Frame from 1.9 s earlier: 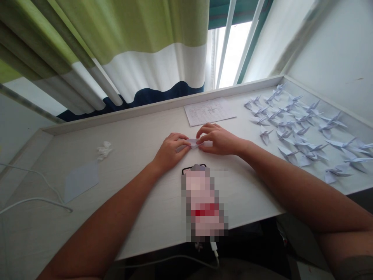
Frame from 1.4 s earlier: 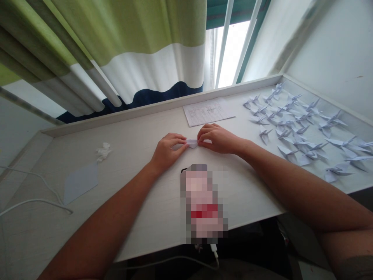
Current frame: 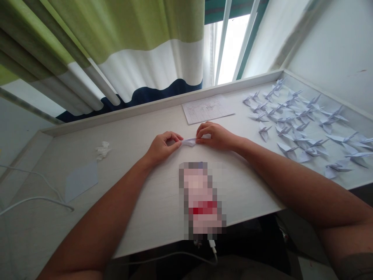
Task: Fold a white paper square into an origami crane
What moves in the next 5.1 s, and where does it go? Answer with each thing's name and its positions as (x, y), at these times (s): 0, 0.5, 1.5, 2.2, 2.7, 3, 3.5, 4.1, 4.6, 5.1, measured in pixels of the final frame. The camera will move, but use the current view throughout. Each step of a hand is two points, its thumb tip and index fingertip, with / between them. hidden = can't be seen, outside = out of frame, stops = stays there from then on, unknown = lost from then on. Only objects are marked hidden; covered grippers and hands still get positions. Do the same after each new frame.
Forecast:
left hand: (182, 143)/(179, 145) (189, 145)/(189, 146) (187, 144)/(183, 142) (185, 145)/(182, 147) (182, 146)/(179, 149) (177, 144)/(172, 147) (185, 144)/(183, 136) (174, 139)/(176, 138) (187, 140)/(184, 144) (189, 134)/(188, 136)
right hand: (196, 142)/(197, 144) (196, 142)/(196, 144) (196, 143)/(196, 145) (194, 142)/(192, 138) (189, 144)/(186, 146) (190, 145)/(186, 146) (189, 144)/(187, 147) (191, 145)/(185, 139) (189, 142)/(188, 136) (188, 135)/(195, 137)

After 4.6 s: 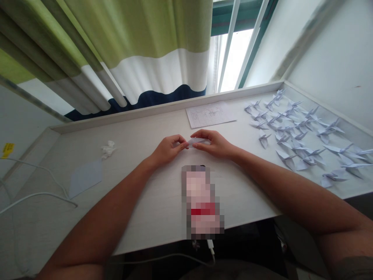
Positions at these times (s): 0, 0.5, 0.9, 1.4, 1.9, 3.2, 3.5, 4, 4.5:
partly folded white origami paper: (194, 142) (193, 139) (191, 141) (191, 144) (193, 150) (194, 146) (194, 146) (194, 150) (195, 154)
left hand: (190, 143)/(186, 147) (193, 137)/(192, 140) (194, 137)/(190, 142) (197, 141)/(196, 146) (201, 147)/(197, 151) (201, 148)/(199, 147) (201, 148)/(200, 146) (200, 144)/(200, 149) (200, 149)/(201, 152)
right hand: (192, 145)/(191, 140) (192, 139)/(198, 140) (190, 144)/(197, 143) (193, 140)/(194, 137) (193, 140)/(194, 141) (196, 135)/(197, 141) (196, 137)/(200, 141) (194, 139)/(195, 143) (194, 143)/(197, 146)

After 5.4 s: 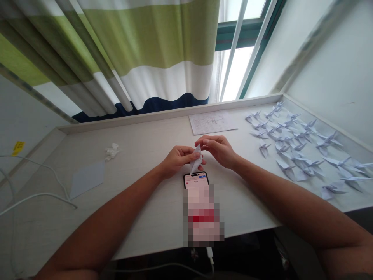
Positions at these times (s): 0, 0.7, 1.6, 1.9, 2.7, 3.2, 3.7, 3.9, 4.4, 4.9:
partly folded white origami paper: (196, 159) (195, 160) (196, 158) (197, 157) (198, 150) (197, 147) (198, 144) (198, 144) (194, 143) (192, 146)
left hand: (202, 155)/(202, 159) (201, 155)/(201, 159) (202, 154)/(202, 158) (203, 153)/(202, 158) (203, 153)/(201, 153) (203, 152)/(194, 147) (202, 151)/(195, 146) (201, 151)/(194, 145) (195, 144)/(195, 140) (196, 144)/(193, 146)
right hand: (202, 142)/(197, 145) (197, 143)/(198, 149) (195, 143)/(200, 153) (204, 130)/(203, 143) (198, 136)/(202, 146) (195, 141)/(203, 147) (196, 141)/(200, 139) (196, 141)/(201, 137) (194, 146)/(197, 138) (194, 148)/(192, 145)

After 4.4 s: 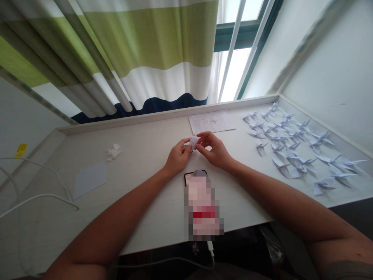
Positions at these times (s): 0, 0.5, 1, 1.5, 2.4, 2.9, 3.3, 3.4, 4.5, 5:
partly folded white origami paper: (194, 143) (193, 146) (190, 145) (191, 146) (194, 150) (196, 152) stops
left hand: (196, 144)/(195, 141) (196, 144)/(194, 146) (194, 142)/(191, 146) (195, 143)/(190, 146) (195, 153)/(197, 151) (197, 155)/(197, 155) (198, 156)/(198, 155) (198, 156)/(197, 155) (198, 159)/(199, 153) (198, 158)/(198, 151)
right hand: (194, 146)/(197, 138) (194, 148)/(192, 145) (193, 152)/(190, 147) (193, 151)/(192, 148) (196, 150)/(198, 153) (198, 151)/(199, 153) (200, 151)/(201, 156) (199, 152)/(203, 157) (199, 152)/(193, 150) (201, 152)/(198, 152)

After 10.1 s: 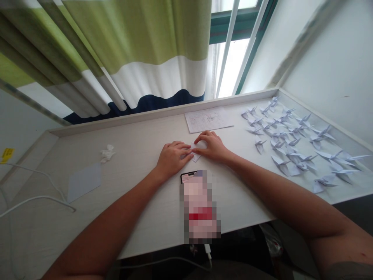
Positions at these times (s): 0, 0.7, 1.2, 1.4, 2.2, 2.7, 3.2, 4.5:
left hand: (192, 155)/(193, 154) (192, 155)/(193, 154) (183, 146)/(188, 142) (176, 142)/(182, 138) (190, 157)/(193, 157) (195, 160)/(191, 158) (194, 158)/(190, 155) (194, 157)/(192, 154)
right hand: (193, 150)/(194, 145) (194, 152)/(194, 145) (194, 152)/(196, 146) (194, 152)/(196, 146) (193, 152)/(194, 153) (195, 149)/(193, 152) (195, 151)/(191, 149) (196, 152)/(192, 153)

